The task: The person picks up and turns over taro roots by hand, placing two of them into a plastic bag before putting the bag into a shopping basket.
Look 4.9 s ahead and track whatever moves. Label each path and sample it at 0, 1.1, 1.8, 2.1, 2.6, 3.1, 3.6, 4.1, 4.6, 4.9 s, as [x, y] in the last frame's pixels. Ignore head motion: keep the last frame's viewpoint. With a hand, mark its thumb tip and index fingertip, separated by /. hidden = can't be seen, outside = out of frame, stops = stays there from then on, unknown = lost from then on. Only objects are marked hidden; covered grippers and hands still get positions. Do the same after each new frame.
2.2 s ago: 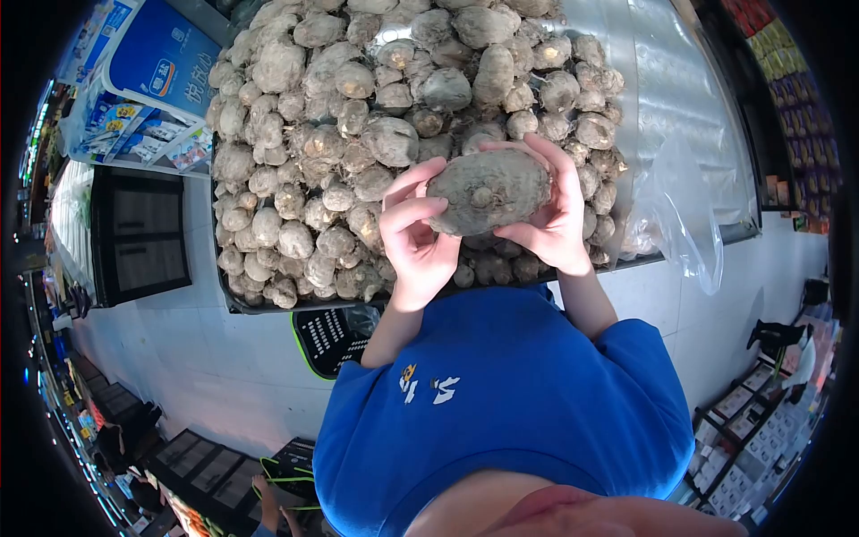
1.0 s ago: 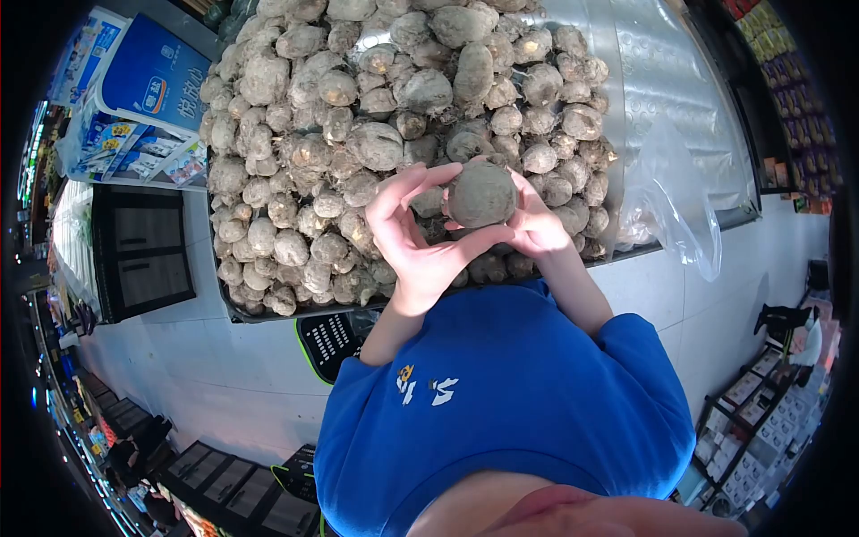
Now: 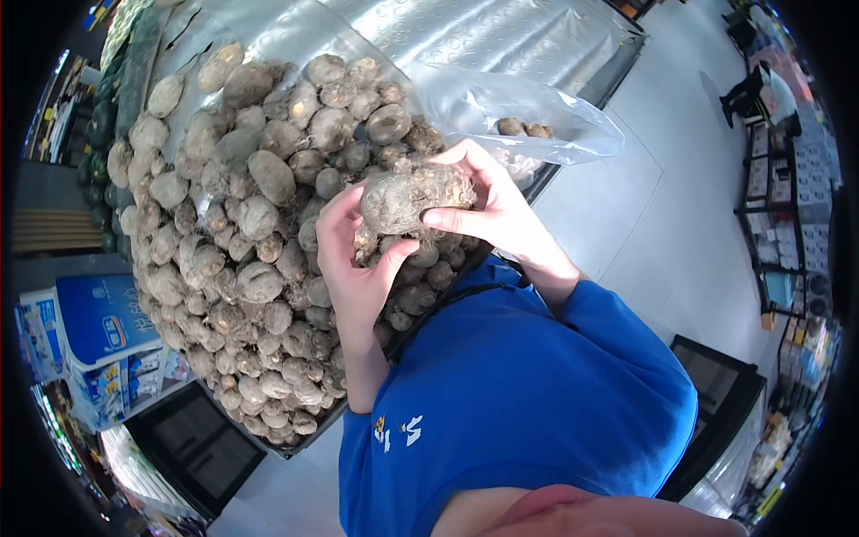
large brown taro root: [413, 199] [511, 109] [497, 116] [497, 114] hidden hidden hidden hidden hidden hidden
clear plastic bag: [523, 124] [509, 127] [504, 115] [514, 112] [539, 106] [516, 97] [519, 107] [542, 123] [520, 116] [536, 94]
left hand: [420, 241]/[356, 185] [495, 127]/[490, 95] [479, 136]/[464, 110] [475, 103]/[471, 92] [479, 86]/[473, 47] [441, 99]/[374, 35] [523, 122]/[508, 87] [529, 146]/[533, 82] [527, 144]/[521, 115] [522, 105]/[519, 81]
right hand: [428, 220]/[428, 166] [508, 126]/[518, 94] [503, 130]/[515, 89] [545, 110]/[541, 88] [608, 92]/[600, 49] [554, 132]/[581, 82] [514, 152]/[517, 108] [503, 123]/[500, 105] [502, 137]/[504, 106] [504, 126]/[501, 50]

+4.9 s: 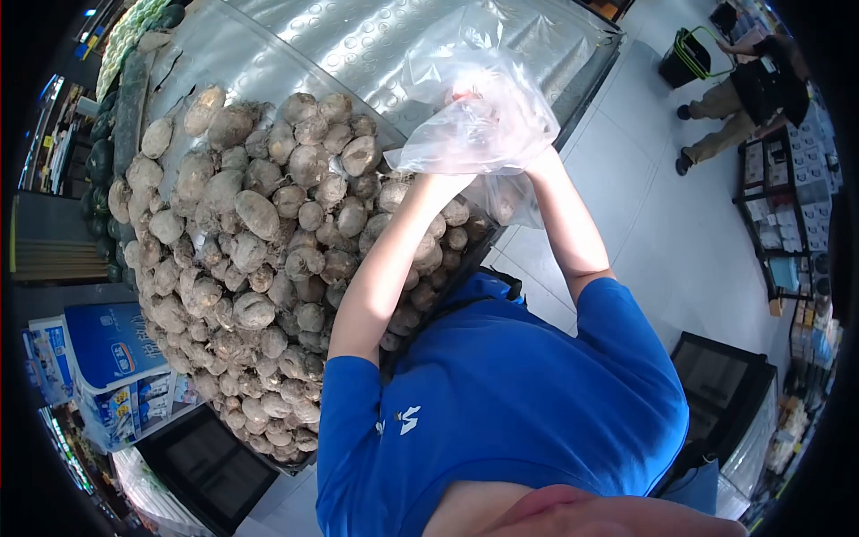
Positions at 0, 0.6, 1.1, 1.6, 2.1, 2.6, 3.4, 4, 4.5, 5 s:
clear plastic bag: [476, 121] [368, 303] [372, 472] [421, 424] [431, 370] [425, 364] [415, 372] stops
black shopping basket with green handle: hidden hidden [423, 383] [423, 383] [423, 383] [423, 383] [423, 383] [410, 461] [427, 459] [446, 450]
left hand: [481, 127]/[478, 102] [316, 426]/[292, 413] [379, 535]/[368, 531] [410, 456]/[401, 461] [420, 404]/[420, 403] [423, 391]/[425, 389] [492, 374]/[485, 372] [505, 379]/[501, 377] [533, 383]/[541, 374] [545, 377]/[551, 371]
right hand: [454, 154]/[446, 78] [307, 463]/[247, 479] outside [412, 491]/[409, 489] [423, 407]/[422, 405] [419, 391]/[418, 390] [446, 372]/[445, 369] [457, 366]/[455, 354] [494, 362]/[493, 346] [514, 350]/[510, 331]

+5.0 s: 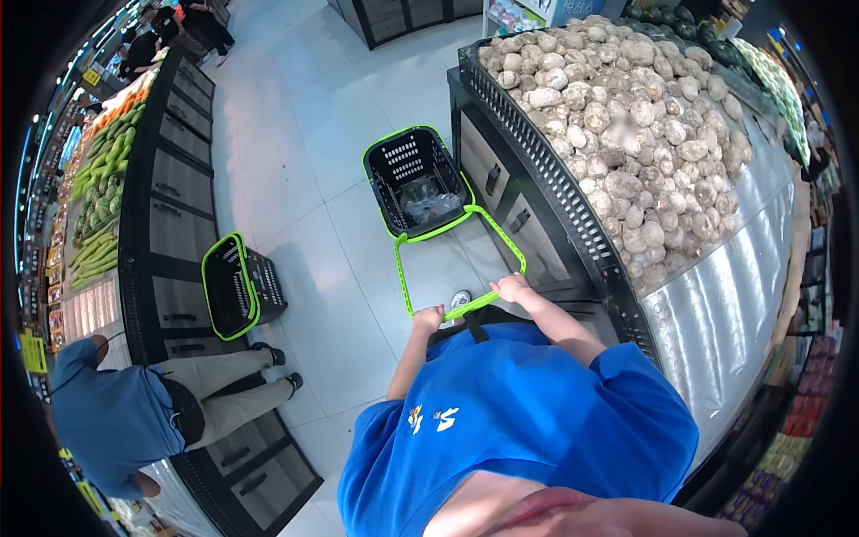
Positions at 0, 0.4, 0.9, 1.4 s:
black shopping basket with green handle: [419, 184] [451, 215] [491, 271] [506, 327]
left hand: [442, 306]/[437, 316] [475, 337]/[467, 344] [512, 392]/[504, 391] [505, 442]/[497, 442]
right hand: [489, 286]/[501, 290] [519, 316]/[528, 320] [556, 370]/[563, 371] [551, 427]/[555, 426]

